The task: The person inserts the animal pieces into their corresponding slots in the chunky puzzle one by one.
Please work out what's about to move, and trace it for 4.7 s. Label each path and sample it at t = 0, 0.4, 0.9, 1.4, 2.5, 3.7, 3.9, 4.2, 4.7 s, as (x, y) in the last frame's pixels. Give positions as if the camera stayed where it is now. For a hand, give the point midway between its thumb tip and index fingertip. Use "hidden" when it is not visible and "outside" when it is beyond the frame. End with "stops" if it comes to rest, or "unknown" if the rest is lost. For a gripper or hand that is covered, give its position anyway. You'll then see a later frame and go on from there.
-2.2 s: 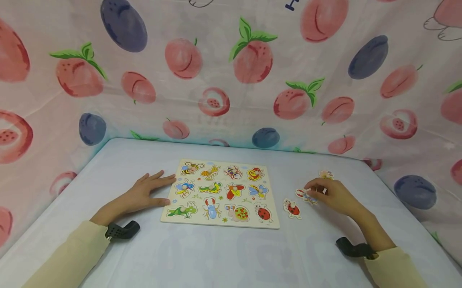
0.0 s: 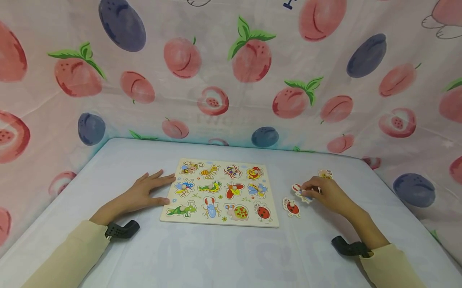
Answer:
blue stag beetle puzzle piece: (302, 192) (296, 194) (284, 190) (271, 189) (241, 191) (217, 202) (214, 204) (212, 208) (211, 209)
right hand: (302, 192) (296, 194) (284, 190) (271, 188) (242, 192) (217, 201) (215, 203) (212, 207) (212, 208)

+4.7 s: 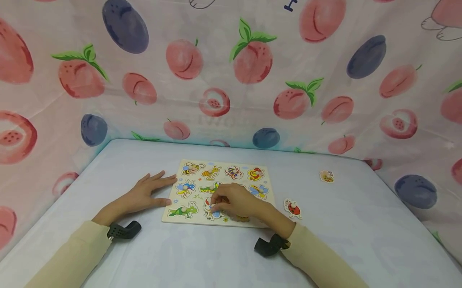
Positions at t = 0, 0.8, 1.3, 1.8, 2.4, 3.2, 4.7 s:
right hand: (213, 208) (212, 208) (212, 208) (212, 208) (212, 208) (214, 208) (300, 156)

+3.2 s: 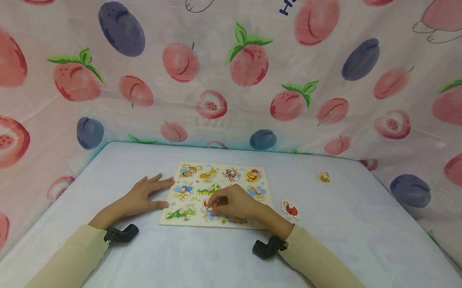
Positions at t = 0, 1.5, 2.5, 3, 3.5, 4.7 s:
right hand: (211, 209) (297, 157) (323, 166) (327, 174) stops

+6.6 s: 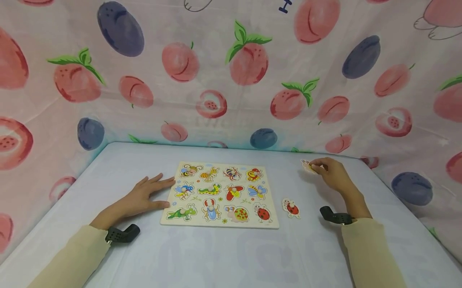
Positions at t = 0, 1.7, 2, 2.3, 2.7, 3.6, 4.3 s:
pink and yellow snail puzzle piece: (310, 167) (267, 174) (261, 180) (255, 187) (247, 194) (239, 211) (237, 214)
right hand: (312, 166) (269, 174) (263, 178) (256, 185) (248, 193) (240, 211) (239, 214)

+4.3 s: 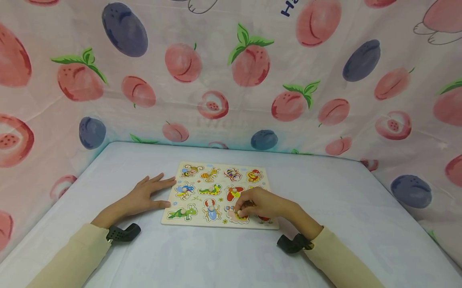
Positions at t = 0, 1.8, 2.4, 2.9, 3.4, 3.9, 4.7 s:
right hand: (240, 215) (240, 214) (241, 213) (255, 204) (283, 203) (296, 204) (292, 207)

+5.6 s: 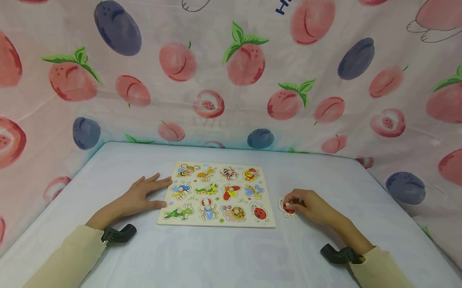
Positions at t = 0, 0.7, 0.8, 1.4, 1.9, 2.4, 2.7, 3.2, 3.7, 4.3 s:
red ladybug puzzle piece: (288, 207) (285, 206) (284, 206) (279, 207) (272, 208) (265, 210) (262, 210) stops
right hand: (286, 205) (284, 204) (283, 204) (277, 205) (270, 206) (264, 208) (261, 208) (258, 209) stops

